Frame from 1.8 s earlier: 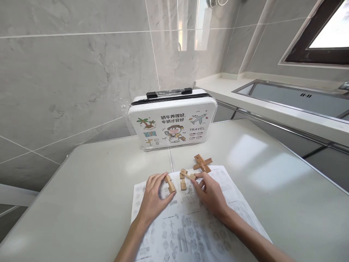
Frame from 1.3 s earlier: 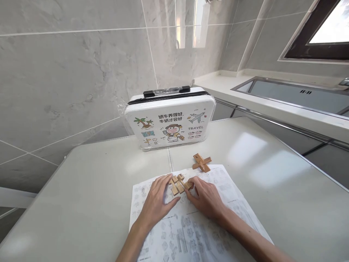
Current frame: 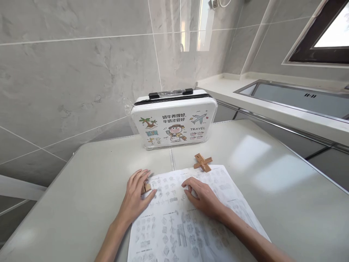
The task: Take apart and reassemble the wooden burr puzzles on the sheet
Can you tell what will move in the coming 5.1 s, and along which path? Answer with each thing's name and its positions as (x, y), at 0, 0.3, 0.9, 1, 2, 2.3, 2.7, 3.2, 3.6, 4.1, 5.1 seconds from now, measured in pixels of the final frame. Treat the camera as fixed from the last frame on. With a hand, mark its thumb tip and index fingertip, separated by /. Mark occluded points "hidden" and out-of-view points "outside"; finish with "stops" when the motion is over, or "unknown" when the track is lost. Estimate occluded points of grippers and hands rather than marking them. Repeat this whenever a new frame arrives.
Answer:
flat brown wooden slat with side notches: (203, 162) (203, 162) (199, 162) (196, 165) (187, 186) (184, 179) (182, 180) (183, 181) (183, 181) (184, 180) (186, 188)
flat brown wooden slat with C-shaped cutout: (203, 163) (203, 163) (200, 163) (196, 165) (185, 193) (182, 185) (181, 188) (181, 189) stops
flat brown wooden slat with oval slot: (203, 162) (203, 162) (200, 162) (197, 165) (182, 189) (183, 181) (179, 182) (180, 183) (181, 183) (181, 183) (188, 188)
left hand: (155, 188)/(152, 172) (183, 190)/(187, 185) (182, 181)/(184, 181) (180, 179)/(180, 176) (189, 216)/(187, 176) (184, 200)/(181, 169) (186, 196)/(181, 170) (186, 198)/(183, 172) (186, 197)/(184, 171) (188, 198)/(182, 170) (197, 199)/(186, 171)
right hand: (189, 190)/(184, 189) (194, 173)/(190, 178) (200, 169)/(199, 179) (198, 173)/(201, 183) (191, 187)/(201, 202) (191, 182)/(194, 195) (190, 186)/(190, 194) (190, 187)/(191, 195) (190, 188)/(189, 195) (190, 187)/(193, 197) (192, 180)/(198, 193)

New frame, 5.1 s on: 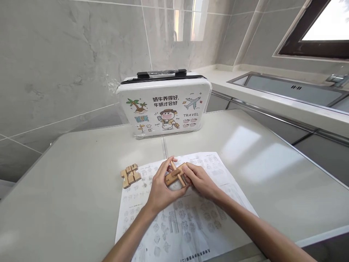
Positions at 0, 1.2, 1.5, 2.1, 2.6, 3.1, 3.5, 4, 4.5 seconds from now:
flat brown wooden slat with side notches: (176, 175) (173, 172) (171, 173) (180, 172) (183, 173) (181, 175) (180, 166) stops
flat brown wooden slat with C-shaped cutout: (173, 177) (178, 178) (175, 176) (172, 175) (169, 174) (171, 174) (173, 175) (171, 170) (172, 167)
flat brown wooden slat with oval slot: (178, 174) (176, 174) (174, 175) (172, 177) (170, 176) (170, 175) (173, 179) stops
left hand: (188, 185)/(176, 157) (188, 188)/(173, 160) (185, 186)/(170, 158) (181, 182)/(170, 160) (180, 183)/(163, 159) (180, 183)/(165, 160) (184, 188)/(168, 162) (181, 182)/(176, 163) (181, 182)/(181, 167)
right hand: (182, 166)/(189, 179) (185, 170)/(182, 174) (183, 172)/(179, 174) (185, 178)/(181, 159) (182, 181)/(180, 160) (180, 182)/(176, 162) (181, 178)/(178, 176) (181, 178)/(180, 179) (183, 176)/(181, 177)

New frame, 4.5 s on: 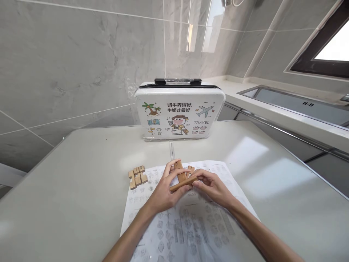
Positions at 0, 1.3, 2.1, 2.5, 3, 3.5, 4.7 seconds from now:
flat brown wooden slat with side notches: (190, 171) (190, 171) (177, 171) (177, 171) hidden hidden (145, 175)
flat brown wooden slat with C-shaped cutout: (181, 172) (187, 181) (188, 178) (188, 178) (177, 177) hidden (152, 174)
flat brown wooden slat with oval slot: (183, 183) (197, 182) (198, 178) (196, 179) (183, 176) (167, 174) (160, 171)
left hand: (190, 188)/(191, 172) (172, 180)/(186, 172) (176, 175)/(172, 178) (177, 176)/(173, 178) (183, 181)/(181, 166) (172, 174)/(170, 164) (172, 197)/(169, 204)
right hand: (193, 182)/(191, 182) (198, 179)/(192, 175) (196, 170)/(195, 167) (195, 171)/(195, 168) (191, 176)/(187, 170) (190, 180)/(183, 172) (189, 181)/(185, 184)

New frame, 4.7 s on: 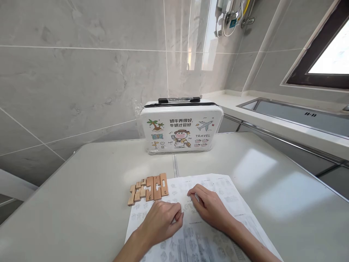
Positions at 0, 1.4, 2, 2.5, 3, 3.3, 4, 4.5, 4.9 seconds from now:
light wooden notched block 1: (132, 195) (132, 195) (132, 195) (132, 195) (132, 195) (135, 197) (140, 200) (144, 202) (161, 206)
light wooden notched block 2: (137, 192) (137, 192) (137, 192) (137, 192) (137, 192) hidden hidden hidden (188, 220)
light wooden notched block 3: (143, 189) (143, 189) (143, 189) (143, 189) (143, 189) (143, 190) (143, 191) (151, 199) (196, 217)
left hand: (177, 213)/(175, 221) (178, 211)/(175, 220) (178, 212)/(176, 220) (178, 212)/(176, 221) (177, 212)/(173, 223) (156, 192)/(152, 188) (150, 191)/(147, 180) (157, 196)/(155, 185) (204, 226)/(198, 207)
right hand: (194, 195)/(190, 198) (194, 195)/(190, 198) (194, 195)/(190, 198) (194, 195)/(190, 198) (194, 195)/(190, 198) (194, 194)/(190, 198) (194, 195)/(190, 199) (194, 195)/(190, 198) (197, 187)/(194, 188)

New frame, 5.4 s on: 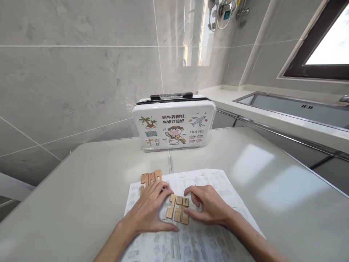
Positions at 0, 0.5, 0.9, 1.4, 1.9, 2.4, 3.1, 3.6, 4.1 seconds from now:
light wooden notched block 1: (171, 207) (167, 197) (169, 197) (168, 197) (166, 192) stops
light wooden notched block 2: (178, 209) (178, 209) (178, 209) (178, 209) (180, 209) (176, 202) (181, 216) (180, 219) (179, 213)
light wooden notched block 3: (185, 210) (186, 207) (188, 198) (186, 192) (188, 189) (191, 190) (186, 210) (188, 223) (185, 213)
left hand: (177, 232)/(175, 196) (171, 209)/(169, 187) (175, 210)/(170, 187) (174, 212)/(170, 188) (183, 229)/(181, 196) (183, 221)/(176, 191) (189, 231)/(189, 212) (188, 235)/(192, 220) (188, 212)/(193, 225)
right hand: (187, 210)/(186, 199) (187, 224)/(184, 199) (185, 208)/(185, 190) (186, 203)/(186, 183) (187, 200)/(185, 180) (190, 203)/(184, 175) (184, 235)/(176, 198) (184, 249)/(170, 209) (179, 226)/(174, 201)

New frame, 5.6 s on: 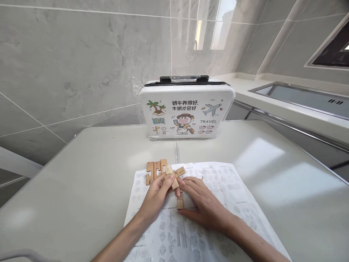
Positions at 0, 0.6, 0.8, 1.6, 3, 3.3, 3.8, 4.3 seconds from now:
light wooden notched block 1: (172, 177) (182, 197) (184, 206) (188, 201) (183, 201) (188, 202) (186, 200) (189, 197)
light wooden notched block 2: (180, 201) (190, 195) (189, 200) (189, 190) (188, 194) (180, 191) (178, 190) (182, 188)
light wooden notched block 3: (179, 172) (179, 186) (183, 194) (179, 194) (185, 186) (186, 186) (187, 191) (190, 188)
left hand: (175, 173)/(182, 185) (178, 179)/(186, 182) (180, 184)/(186, 187) (195, 215)/(184, 185) (183, 187)/(188, 178) (196, 213)/(190, 177) (198, 209)/(188, 178) (194, 205)/(187, 174)
right hand: (183, 210)/(175, 184) (192, 192)/(185, 187) (188, 200)/(186, 190) (192, 190)/(190, 188) (190, 190)/(189, 185) (192, 191)/(189, 187) (191, 188)/(188, 193) (194, 182)/(197, 203)

